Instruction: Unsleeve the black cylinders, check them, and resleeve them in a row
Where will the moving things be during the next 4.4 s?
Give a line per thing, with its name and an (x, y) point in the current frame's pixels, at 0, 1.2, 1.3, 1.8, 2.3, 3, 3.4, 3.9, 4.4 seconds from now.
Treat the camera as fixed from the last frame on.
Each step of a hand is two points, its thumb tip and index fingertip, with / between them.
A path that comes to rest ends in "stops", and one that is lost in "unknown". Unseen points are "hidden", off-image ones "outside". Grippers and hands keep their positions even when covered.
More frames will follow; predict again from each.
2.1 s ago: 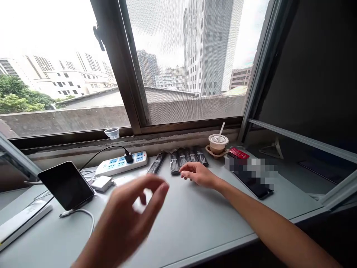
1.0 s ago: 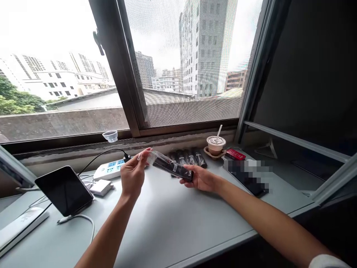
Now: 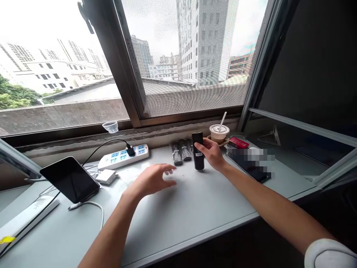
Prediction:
black remote control: (198, 151) (181, 164) (181, 163) (163, 157) (164, 160) (163, 160) (167, 161) stops
clear plastic sleeve: (146, 176) (167, 175) stops
black battery cover: hidden hidden hidden (185, 151) (189, 169) (190, 167) (189, 157) stops
left hand: (175, 182)/(177, 171) (178, 170)/(186, 161) (175, 169)/(181, 159) (161, 163)/(163, 152) (162, 165)/(164, 156) (162, 165)/(163, 156) (165, 166)/(167, 157) stops
right hand: (196, 144)/(197, 146) (185, 169)/(181, 159) (185, 167)/(185, 162) (191, 157)/(192, 155) (196, 169)/(183, 160) (195, 174)/(190, 164) (190, 165)/(191, 154) stops

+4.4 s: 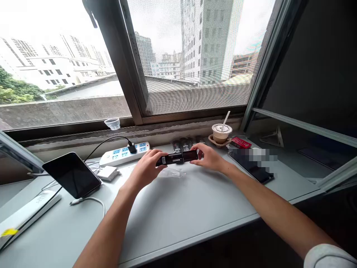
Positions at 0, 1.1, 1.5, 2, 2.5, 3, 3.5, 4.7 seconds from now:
black remote control: (168, 159) (181, 165) (186, 168) (193, 155) (193, 154) (186, 153) (178, 164) (172, 196)
clear plastic sleeve: (170, 173) (170, 173) (170, 173) (169, 175) (172, 173) (167, 186) (168, 203) (172, 195)
left hand: (166, 164)/(168, 156) (179, 170)/(184, 160) (185, 173)/(190, 164) (172, 182)/(173, 162) (181, 179)/(181, 163) (186, 170)/(184, 157) (178, 158)/(177, 161) (175, 156)/(169, 152)
right hand: (192, 162)/(191, 152) (188, 158)/(192, 163) (189, 165)/(183, 161) (194, 157)/(196, 138) (190, 154)/(202, 138) (186, 156)/(195, 138) (180, 151)/(182, 144) (178, 164)/(176, 170)

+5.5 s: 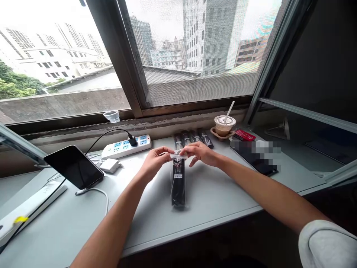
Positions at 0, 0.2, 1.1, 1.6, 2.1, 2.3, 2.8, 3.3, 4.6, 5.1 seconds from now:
black remote control: (178, 182) (180, 184) (179, 171) (177, 164) (166, 148) (167, 145) (162, 141) stops
clear plastic sleeve: (178, 181) (180, 183) (179, 169) (177, 162) (165, 148) (166, 146) (161, 143) stops
black remote control: (206, 139) (206, 139) (206, 139) (206, 139) (204, 141) (201, 141) (197, 139) (174, 142) (178, 153) (185, 155)
clear plastic sleeve: (206, 139) (206, 139) (206, 139) (206, 139) (204, 141) (201, 141) (196, 136) (176, 141) (149, 144) (171, 157)
black remote in clear sleeve: (187, 138) (187, 138) (187, 138) (187, 138) (187, 138) (188, 141) (179, 138) stops
black remote in clear sleeve: (196, 137) (196, 137) (196, 137) (196, 137) (196, 137) (195, 139) (187, 136) stops
left hand: (175, 155)/(174, 154) (175, 156)/(175, 156) (183, 160)/(177, 166) (181, 166)/(184, 152) (167, 147)/(167, 146) (171, 142)/(167, 140) (179, 144)/(181, 149) (165, 143)/(165, 140) (130, 136)/(136, 128) (169, 163)/(177, 149)
right hand: (185, 151)/(180, 155) (180, 162)/(183, 159) (183, 154)/(189, 147) (186, 144)/(183, 147) (205, 149)/(197, 140) (201, 149)/(195, 142) (192, 136)/(191, 137) (194, 134)/(194, 135) (191, 159)/(186, 156) (191, 158)/(187, 154)

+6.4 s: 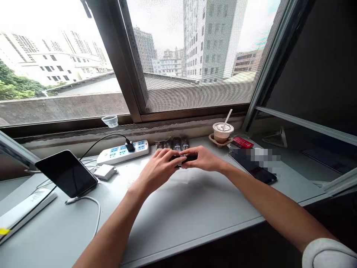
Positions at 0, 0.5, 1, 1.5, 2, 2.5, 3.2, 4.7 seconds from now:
black remote control: (182, 157) (183, 158) (178, 159) (166, 157) (167, 158) (167, 157) (177, 159) (189, 149)
clear plastic sleeve: (173, 177) (173, 177) (173, 177) (173, 177) (173, 177) (173, 177) (173, 177) (156, 197)
left hand: (178, 166)/(185, 158) (172, 165)/(191, 160) (170, 165)/(175, 154) (159, 163)/(163, 153) (161, 164)/(165, 154) (161, 163)/(164, 153) (168, 165)/(174, 154) (181, 177)/(180, 159)
right hand: (184, 167)/(177, 156) (185, 168)/(176, 155) (185, 164)/(182, 157) (191, 158)/(191, 159) (191, 162)/(183, 152) (189, 157)/(184, 150) (188, 151)/(183, 155) (187, 152)/(198, 133)

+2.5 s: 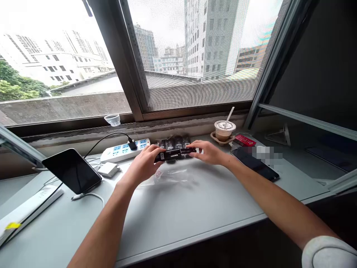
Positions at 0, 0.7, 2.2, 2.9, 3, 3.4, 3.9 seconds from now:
black remote control: (169, 155) (178, 157) (190, 147) (186, 150) (183, 155) (175, 203) (174, 197)
clear plastic sleeve: (170, 176) (170, 176) (158, 194) (165, 191) (169, 195) (175, 200) (174, 194)
left hand: (163, 161)/(166, 151) (170, 163)/(176, 152) (182, 174)/(182, 157) (184, 158)/(181, 152) (182, 155)/(181, 154) (181, 156)/(179, 160) (178, 152)/(174, 155)
right hand: (191, 155)/(185, 148) (189, 148)/(184, 153) (188, 150)/(200, 131) (184, 153)/(194, 133) (186, 150)/(190, 136) (182, 158)/(182, 165) (184, 156)/(179, 151)

